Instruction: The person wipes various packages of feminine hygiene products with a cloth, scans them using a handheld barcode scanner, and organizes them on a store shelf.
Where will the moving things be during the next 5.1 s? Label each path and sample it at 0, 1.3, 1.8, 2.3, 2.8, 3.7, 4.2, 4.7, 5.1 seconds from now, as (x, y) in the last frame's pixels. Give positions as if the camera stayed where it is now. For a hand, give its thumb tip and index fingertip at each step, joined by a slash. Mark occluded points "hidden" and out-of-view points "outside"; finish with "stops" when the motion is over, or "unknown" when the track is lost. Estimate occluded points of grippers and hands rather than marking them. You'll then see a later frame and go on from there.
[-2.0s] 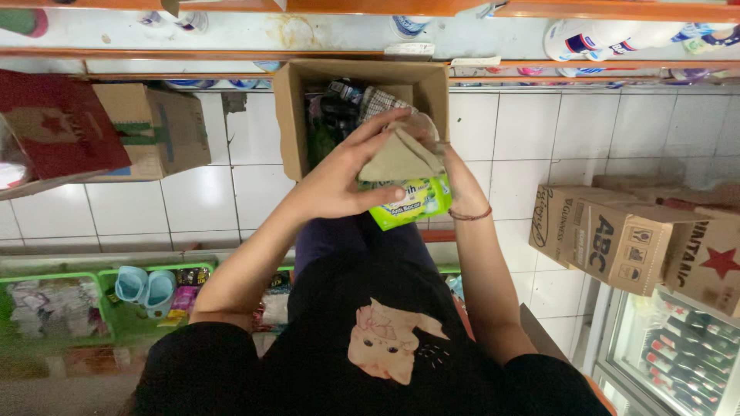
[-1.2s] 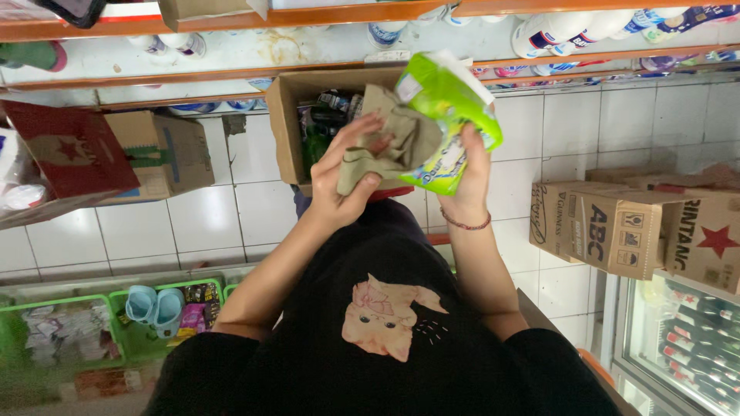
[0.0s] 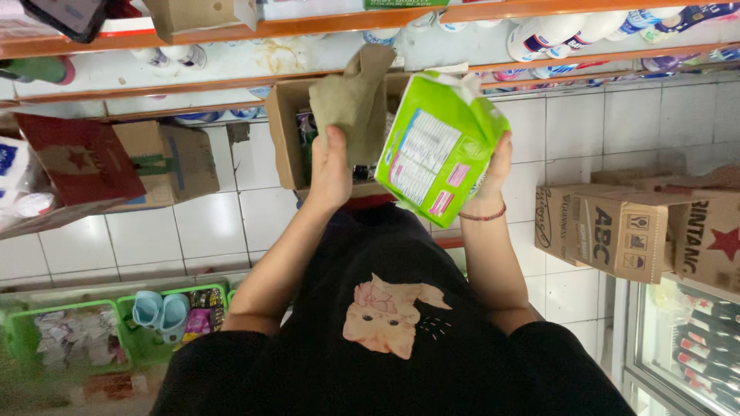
green Charm pad package: (439, 146) (436, 154) (425, 147) (461, 111) (436, 155) (460, 147) (480, 116) (467, 144) (470, 160)
olive-khaki cloth: (351, 106) (341, 105) (376, 102) (335, 140) (377, 120) (419, 110) (374, 143) (331, 113) (332, 120)
left hand: (339, 128)/(366, 119) (312, 139)/(344, 115) (374, 158)/(391, 118) (338, 165)/(347, 158) (372, 166)/(366, 136) (401, 160)/(418, 138) (370, 148)/(367, 157) (357, 125)/(344, 98) (381, 140)/(375, 115)
right hand: (513, 136)/(468, 100) (457, 125)/(423, 103) (412, 163)/(440, 91) (442, 145)/(497, 85) (415, 162)/(468, 116) (453, 170)/(462, 134) (517, 120)/(499, 95) (494, 144)/(480, 129) (491, 161)/(481, 147)

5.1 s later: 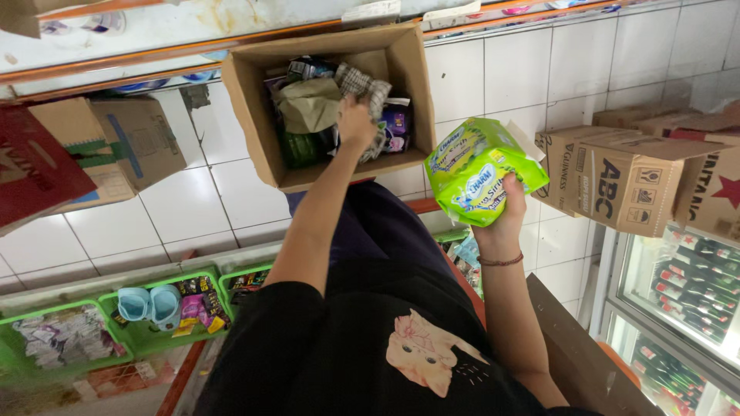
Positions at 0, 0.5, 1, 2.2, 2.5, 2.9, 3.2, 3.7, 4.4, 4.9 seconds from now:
green Charm pad package: (486, 170) (446, 198) (542, 159) (493, 166) (498, 150) (481, 153) (514, 105) (510, 108) (435, 135) (415, 136)
checkered cloth: (364, 102) (473, 155) (562, 206) (473, 191) (488, 191) (432, 212) (425, 178) (382, 142) (361, 110) (361, 110)
left hand: (375, 123)/(366, 94) (435, 199)/(453, 137) (492, 242)/(513, 196) (446, 221)/(455, 149) (473, 227)/(481, 160) (424, 234)/(427, 133) (430, 200)/(422, 141) (383, 141)/(372, 120) (331, 122)/(309, 114) (317, 104)/(269, 110)
right hand: (512, 176)/(497, 151) (445, 196)/(448, 147) (531, 171)/(500, 129) (552, 160)/(503, 121) (522, 159)/(504, 117) (532, 144)/(493, 110) (524, 155)/(499, 109) (486, 137)/(564, 117) (437, 151)/(450, 128) (421, 146)/(430, 125)

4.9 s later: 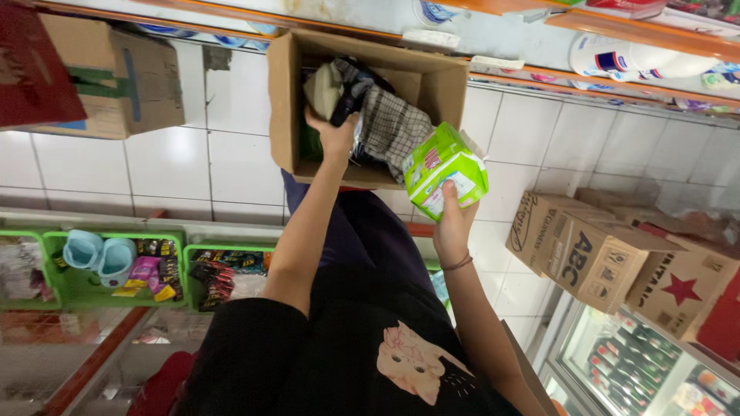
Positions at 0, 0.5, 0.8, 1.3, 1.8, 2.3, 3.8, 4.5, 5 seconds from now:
green Charm pad package: (445, 171) (453, 161) (459, 180) (479, 215) (530, 240) (531, 241) (538, 168) (522, 159) (511, 156)
black handheld barcode scanner: (346, 102) (348, 123) (378, 148) (366, 160) (403, 167) (412, 168) (442, 230) (456, 263) (368, 129)
left hand: (353, 113)/(305, 103) (354, 177)/(356, 151) (388, 209)/(383, 183) (401, 227)/(391, 168) (442, 238)/(439, 177) (438, 224)/(439, 196) (443, 268)/(433, 236) (437, 293)/(438, 251) (375, 170)/(353, 122)
right hand: (450, 183)/(460, 165) (454, 176)/(477, 151) (462, 191)/(479, 158) (478, 267)/(553, 202) (521, 291)/(588, 208) (479, 270)/(605, 229) (546, 203)/(608, 166) (538, 192)/(589, 154) (524, 186)/(577, 163)

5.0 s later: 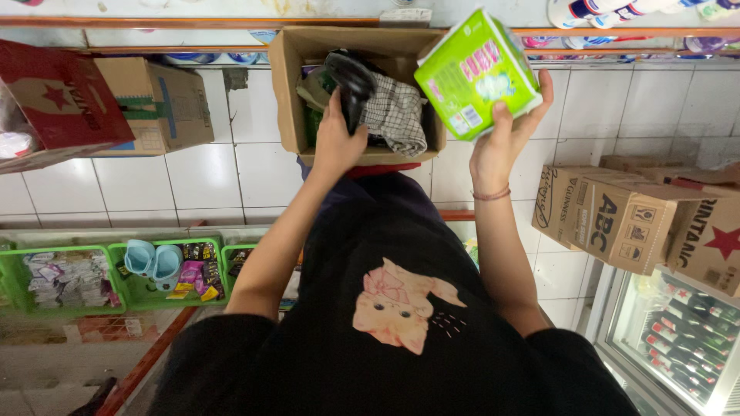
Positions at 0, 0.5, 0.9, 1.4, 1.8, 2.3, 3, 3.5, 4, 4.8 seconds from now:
green Charm pad package: (478, 75) (452, 113) (417, 113) (323, 111) (278, 4) outside outside outside stops
checkered cloth: (394, 113) (394, 113) (394, 113) (394, 113) (394, 113) (394, 113) (394, 113) (394, 113) (394, 113) (379, 112)
black handheld barcode scanner: (350, 86) (342, 81) (335, 83) stops
left hand: (363, 123)/(336, 80) (341, 105)/(342, 74) (364, 98)/(365, 60) (281, 143)/outside (185, 91)/outside outside outside outside (359, 125)/(366, 113) (395, 147)/(406, 141)
right hand: (496, 103)/(545, 72) (437, 148)/(509, 108) (392, 160)/(421, 150) (320, 146)/(385, 74) (270, 54)/outside outside outside outside (468, 107)/(482, 97) (457, 160)/(463, 150)

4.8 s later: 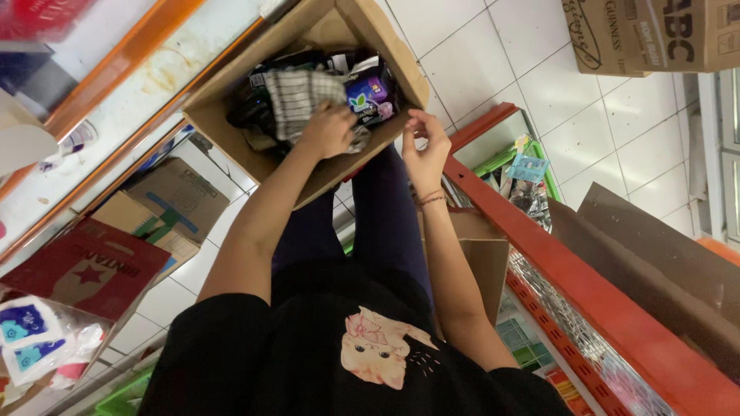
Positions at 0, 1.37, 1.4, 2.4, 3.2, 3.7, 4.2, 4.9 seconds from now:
checkered cloth: (309, 104) (323, 115) stops
dark blue Relax Night pad package: (370, 97) (374, 149) (368, 152) (111, 343) outside outside outside outside
left hand: (348, 132)/(356, 116) (333, 197)/(247, 120) (322, 206)/(214, 117) outside outside outside outside outside
right hand: (411, 127)/(410, 112) (374, 181)/(398, 115) (374, 183)/(390, 124) (139, 349)/(123, 266) (34, 402)/outside outside outside outside

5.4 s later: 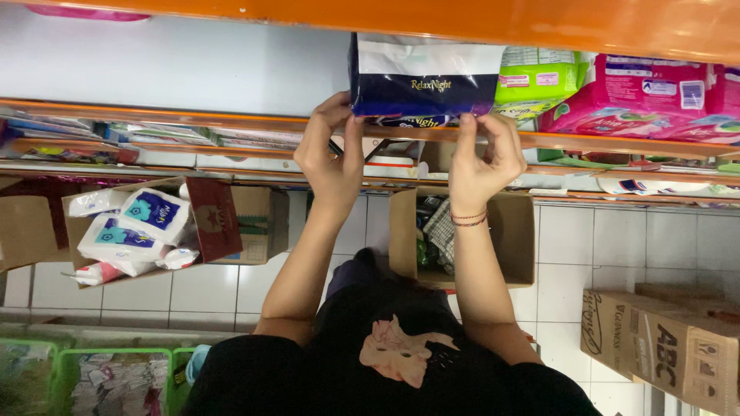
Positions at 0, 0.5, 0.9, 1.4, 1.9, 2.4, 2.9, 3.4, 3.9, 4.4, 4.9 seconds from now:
olive-khaki cloth: hidden hidden hidden hidden hidden hidden hidden hidden (431, 203) (467, 224) (575, 262)
checkered cloth: (441, 231) (441, 231) (441, 231) (441, 231) (441, 231) (441, 231) (441, 231) (479, 227) (477, 224) (477, 224) hidden
dark blue Relax Night pad package: hidden hidden (488, 241) (488, 241) (484, 241) (535, 234) (544, 270) (519, 284) (511, 277) (500, 278) (559, 279)
left hand: (356, 113)/(351, 111) (387, 151)/(355, 128) (457, 240)/(470, 226) (478, 256)/(484, 254) (483, 225)/(478, 226) (522, 238)/(526, 236) (524, 217)/(529, 212) (466, 231)/(478, 226) (430, 218)/(427, 216) (467, 221)/(461, 216) (561, 327)/(606, 288)
right hand: (469, 115)/(478, 114) (475, 143)/(489, 136) (547, 220)/(549, 218) (547, 286)/(547, 286) (530, 289)/(529, 287) (529, 271)/(562, 264) (546, 273)/(560, 268) (538, 301)/(530, 293) (528, 291)/(522, 283) (521, 289)/(511, 280) (542, 291)/(523, 256)

